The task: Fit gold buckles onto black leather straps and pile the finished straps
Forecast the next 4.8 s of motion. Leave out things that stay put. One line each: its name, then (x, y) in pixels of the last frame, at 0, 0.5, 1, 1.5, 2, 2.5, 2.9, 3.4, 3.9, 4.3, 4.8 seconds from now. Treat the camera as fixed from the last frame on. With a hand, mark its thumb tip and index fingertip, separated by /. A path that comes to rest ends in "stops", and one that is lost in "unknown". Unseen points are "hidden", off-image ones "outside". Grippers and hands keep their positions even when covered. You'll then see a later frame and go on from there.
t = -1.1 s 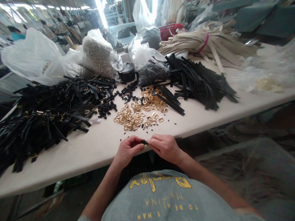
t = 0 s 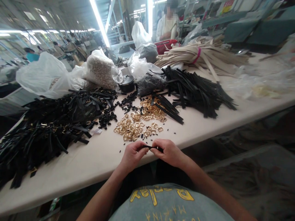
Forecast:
black leather strap: (151, 147) (155, 139) (154, 140) (154, 137) (150, 141) (152, 140) (151, 143) (150, 145) (150, 147) (151, 146) (146, 145)
gold buckle: hidden hidden hidden (139, 124) (146, 139) (151, 138) (147, 141) (148, 143) stops
left hand: (149, 149)/(148, 151) (142, 116)/(143, 113) (144, 114)/(144, 114) (141, 122)/(139, 124) (147, 136)/(146, 135) (150, 137)/(151, 135) (149, 142)/(148, 140) unknown
right hand: (152, 149)/(155, 152) (156, 141)/(157, 143) (155, 143)/(156, 145) (155, 139)/(156, 140) (150, 143)/(149, 143) (152, 141)/(151, 142) (151, 145)/(150, 147) unknown

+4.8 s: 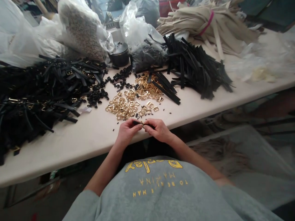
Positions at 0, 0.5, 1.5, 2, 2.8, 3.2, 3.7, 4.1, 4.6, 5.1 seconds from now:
black leather strap: (141, 123) (140, 124) (137, 122) (143, 133) (145, 110) (148, 102) (148, 95) (142, 100) (138, 101) (135, 102)
gold buckle: (143, 123) (140, 124) (141, 123) (143, 132) (140, 124) (146, 116) (143, 114) (142, 117) (142, 119) hidden
small black keeper loop: hidden hidden hidden hidden hidden hidden hidden (99, 101) (117, 107) (137, 117)
left hand: (143, 125)/(141, 124) (138, 124)/(136, 123) (139, 124)/(136, 120) (144, 135)/(144, 127) (143, 118)/(142, 119) (146, 118)/(145, 119) (119, 110)/(120, 110) (100, 103)/(101, 102) (116, 108)/(119, 105) (136, 117)/(138, 115)
right hand: (144, 127)/(144, 130) (146, 127)/(147, 130) (142, 124)/(146, 126) (144, 133)/(147, 134) (144, 122)/(146, 121) (145, 116)/(143, 115) (143, 114)/(142, 114) (142, 116)/(143, 118) (141, 116)/(144, 119) (140, 118)/(142, 121)

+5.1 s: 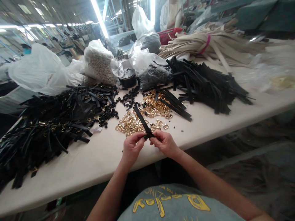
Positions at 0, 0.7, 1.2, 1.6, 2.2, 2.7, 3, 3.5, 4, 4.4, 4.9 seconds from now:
black leather strap: (143, 122) (139, 128) (144, 128) (146, 127) (145, 128) (145, 130) (145, 130) (148, 128) (147, 127) (147, 129) (146, 130)
left hand: (144, 138)/(146, 136) (144, 140)/(144, 137) (144, 138)/(143, 136) (142, 138)/(141, 136) (143, 141)/(144, 139) (141, 141)/(141, 140) (142, 140)/(142, 139) (144, 141)/(142, 139) (144, 141)/(142, 139) (147, 142)/(145, 138) (145, 139)/(145, 137)
right hand: (149, 138)/(151, 141) (148, 139)/(151, 143) (148, 141)/(145, 138) (148, 142)/(145, 138) (147, 141)/(145, 135) (146, 143)/(143, 139) (148, 142)/(145, 142) (148, 141)/(146, 142) (147, 142)/(146, 141) (152, 139)/(145, 130) (153, 141)/(146, 131)

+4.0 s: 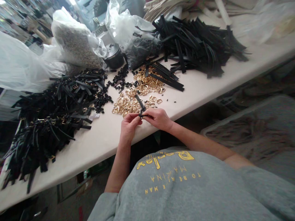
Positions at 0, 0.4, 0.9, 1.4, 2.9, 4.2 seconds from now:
black leather strap: (141, 104) (140, 106) (139, 107) (130, 103) (127, 112) (131, 112)
right hand: (143, 117)/(142, 117) (147, 114)/(139, 107) (147, 115)/(140, 108) (144, 117)/(138, 113) (144, 116)/(145, 120) (144, 117)/(146, 119)

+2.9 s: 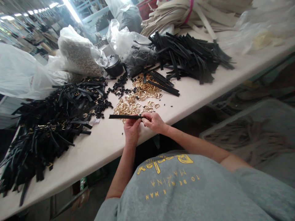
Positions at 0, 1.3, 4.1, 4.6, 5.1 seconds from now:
black leather strap: hidden hidden (161, 89) (159, 82) (155, 85)
right hand: (143, 120)/(144, 124) (142, 120)/(145, 123) (142, 120)/(140, 120) (166, 91)/(168, 90) (163, 95)/(163, 97)

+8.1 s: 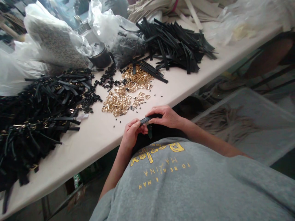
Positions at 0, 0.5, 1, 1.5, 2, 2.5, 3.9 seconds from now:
left hand: (141, 122)/(142, 129) (132, 118)/(137, 124) (140, 120)/(143, 124) (139, 119)/(138, 121) (143, 126)/(145, 127) (142, 122)/(139, 123) (147, 126)/(142, 122)
right hand: (148, 122)/(146, 119) (147, 122)/(145, 119) (148, 122)/(146, 119) (149, 119)/(149, 117) (155, 112)/(156, 114) (147, 120)/(147, 117) (149, 118)/(150, 119)

